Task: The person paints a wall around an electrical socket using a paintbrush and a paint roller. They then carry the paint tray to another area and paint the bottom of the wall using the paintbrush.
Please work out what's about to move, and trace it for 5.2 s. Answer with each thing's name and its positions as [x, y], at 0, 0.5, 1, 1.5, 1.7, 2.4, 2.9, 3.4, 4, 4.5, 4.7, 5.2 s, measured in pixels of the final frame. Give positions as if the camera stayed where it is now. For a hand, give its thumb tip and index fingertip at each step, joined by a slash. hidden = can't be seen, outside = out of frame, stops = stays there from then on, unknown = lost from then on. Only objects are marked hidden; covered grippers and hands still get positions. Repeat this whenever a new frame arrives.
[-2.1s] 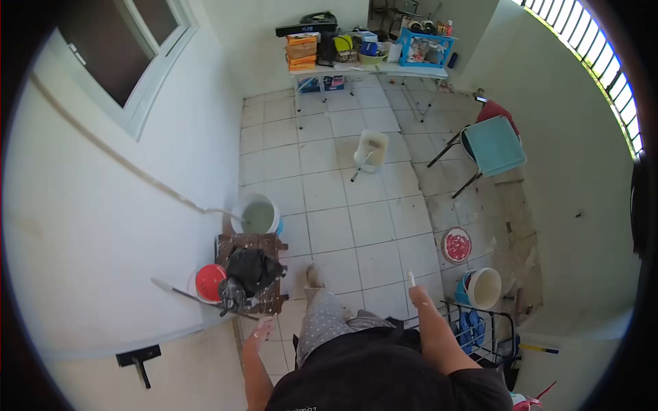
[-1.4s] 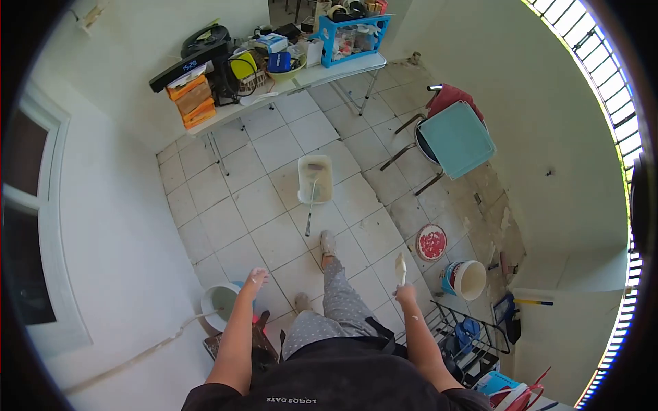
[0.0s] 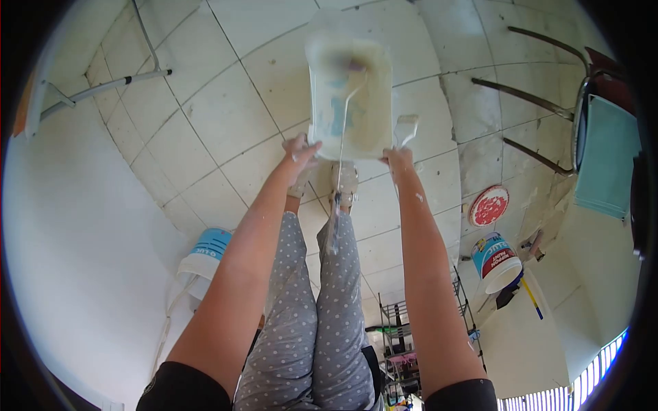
white plastic paint tray: [351, 101] [371, 169] [307, 221] [100, 310] [64, 284] [38, 319] hidden hidden hidden hidden hidden hidden
paintbrush: [405, 134] [429, 209] [421, 269] [196, 399] [124, 397] hidden hidden hidden hidden hidden hidden hidden
long-handled paint roller: [341, 154] [357, 228] [320, 287] [144, 333] [91, 302] hidden hidden hidden hidden hidden hidden hidden
left hand: [319, 142]/[309, 138] [321, 233]/[317, 211] [266, 302]/[262, 274] [160, 371]/[147, 354] [129, 357]/[116, 338] [90, 380]/[78, 358] [97, 399]/[81, 373] [109, 404]/[91, 380] unknown
right hand: [382, 149]/[385, 147] [397, 236]/[402, 226] [374, 296]/[377, 275] outside/[254, 404] outside/[169, 409] unknown

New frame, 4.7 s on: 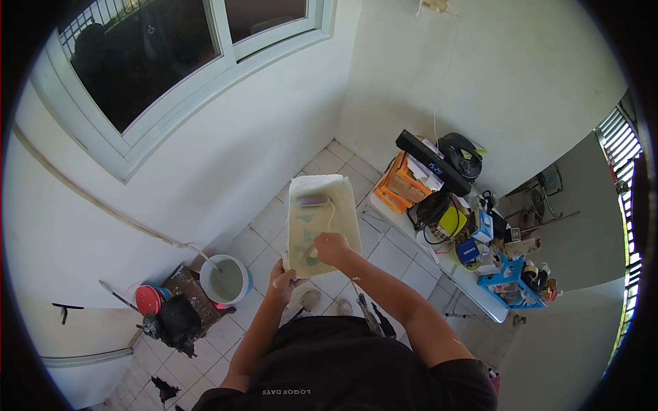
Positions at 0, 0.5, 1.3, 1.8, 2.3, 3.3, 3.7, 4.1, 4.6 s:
white plastic paint tray: [323, 225] [327, 203] [343, 129] [345, 107] [361, 98] [330, 92] stops
paintbrush: [313, 252] [311, 226] [334, 144] [350, 109] [417, 67] [425, 26] [427, 25] [432, 21] [422, 40]
long-handled paint roller: [332, 224] [333, 207] [349, 131] [348, 125] [364, 120] [342, 112] stops
left hand: [296, 273]/[297, 258] [293, 239]/[297, 228] [312, 151]/[315, 146] [313, 118]/[318, 116] [330, 106]/[333, 104] [308, 107]/[308, 104] stops
right hand: [322, 250]/[322, 249] [317, 228]/[319, 225] [339, 145]/[339, 145] [360, 113]/[360, 116] [407, 75]/[406, 75] [417, 33]/[418, 33] [419, 33]/[420, 32] [426, 29]/[427, 29] [415, 46]/[413, 47]

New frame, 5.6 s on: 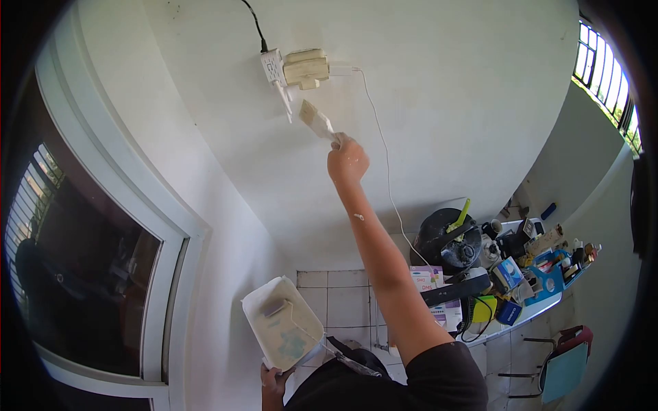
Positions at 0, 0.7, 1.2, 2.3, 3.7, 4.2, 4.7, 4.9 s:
paintbrush: [320, 123] [314, 102] [342, 125] [350, 120] [352, 122] [368, 45] [350, 41] [362, 24]
right hand: [338, 146]/[338, 141] [338, 115]/[337, 114] [360, 148]/[361, 147] [363, 144]/[364, 141] [366, 140]/[371, 142] [398, 61]/[395, 53] [381, 47]/[380, 48] [384, 32]/[386, 34]

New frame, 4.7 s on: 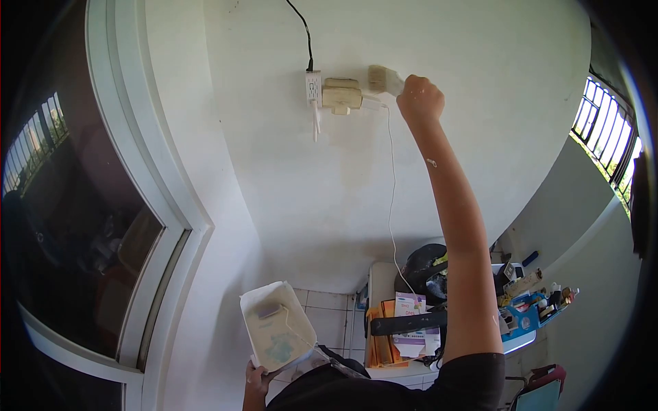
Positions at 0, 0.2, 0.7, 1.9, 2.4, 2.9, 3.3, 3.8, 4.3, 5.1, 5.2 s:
white plastic paint tray: [277, 326] [273, 325] [273, 323] [266, 328] [260, 328] [262, 324] [267, 319] [268, 320] [271, 321] [283, 326] [289, 324]
paintbrush: [389, 81] [405, 70] [380, 55] [342, 58] [337, 52] [428, 40] [277, 256] [274, 328] [287, 354] [309, 356] [308, 355]
long-handled paint roller: [305, 342] [303, 341] [303, 340] [296, 342] [292, 344] [290, 340] [296, 336] [298, 337] [304, 340] [312, 346] [314, 343]
left hand: [265, 369]/[261, 356] [264, 370]/[259, 357] [262, 367]/[259, 354] [259, 370]/[253, 358] [254, 372]/[249, 360] [256, 369]/[252, 355] [258, 363]/[257, 349] [260, 365]/[257, 351] [260, 368]/[256, 353] [278, 375]/[288, 357] [279, 373]/[287, 354]
right hand: [413, 93]/[412, 93] [421, 82]/[422, 83] [401, 74]/[398, 75] [365, 59]/[366, 58] [357, 58]/[360, 53] [429, 69]/[435, 66] [305, 261]/[297, 252] [288, 328]/[291, 324] [302, 327]/[314, 318] [327, 336]/[322, 322] [324, 342]/[324, 329]

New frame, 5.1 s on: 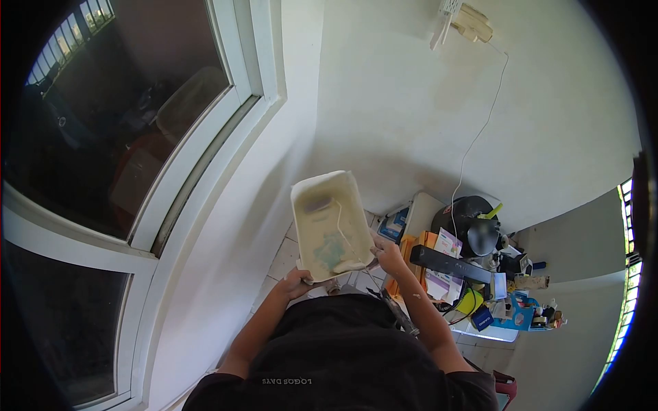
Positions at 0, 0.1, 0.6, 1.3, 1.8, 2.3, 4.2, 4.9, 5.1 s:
white plastic paint tray: [331, 225] [337, 224] [335, 211] [336, 219] [346, 219] [332, 213] [347, 229] [341, 231] [343, 235]
paintbrush: [349, 265] [347, 263] [342, 250] [333, 254] [340, 255] [340, 250] [349, 269] stops
long-handled paint roller: [356, 255] [358, 252] [363, 236] [391, 231] [393, 228] [413, 141] outside [395, 74] [391, 59]
left hand: [311, 279]/[324, 260] [312, 277]/[323, 257] [314, 268]/[313, 241] [311, 254]/[311, 243] [319, 252]/[318, 246] [312, 258]/[314, 230] [311, 270]/[312, 266] stops
right hand: [372, 248]/[370, 232] [373, 253]/[373, 239] [378, 272]/[378, 278] [416, 274]/[408, 268] [415, 264]/[413, 268] [428, 239]/[436, 201] [386, 25]/outside [377, 144]/[395, 109] [371, 124]/[390, 91]

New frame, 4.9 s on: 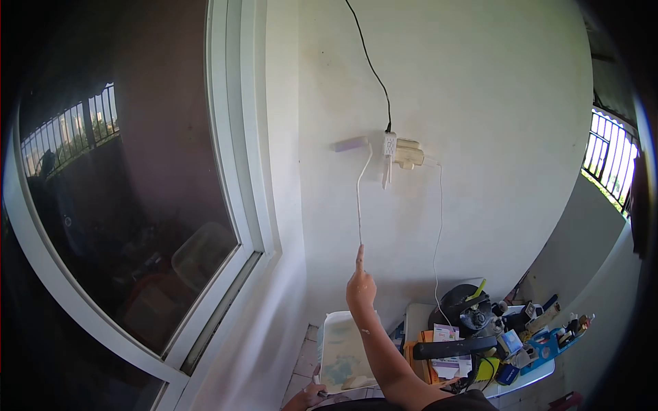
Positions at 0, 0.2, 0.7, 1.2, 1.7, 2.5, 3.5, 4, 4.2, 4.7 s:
white plastic paint tray: [347, 352] [348, 355] [339, 356] [331, 370] [328, 379] outside outside outside outside outside
paintbrush: [358, 382] [361, 384] [358, 383] [346, 395] [336, 408] outside outside outside outside outside
long-handled paint roller: [360, 221] [355, 211] [342, 177] [335, 204] [340, 263] [399, 390] outside outside outside outside
left hand: [325, 388]/[327, 383] [327, 390]/[330, 383] [323, 394]/[326, 388] outside/[315, 407] outside/[310, 408] outside outside outside outside outside
right hand: [359, 276]/[365, 247] [351, 263]/[359, 235] [337, 240]/[344, 205] [326, 264]/[336, 232] [328, 315]/[341, 286] outside/[412, 404] outside unknown

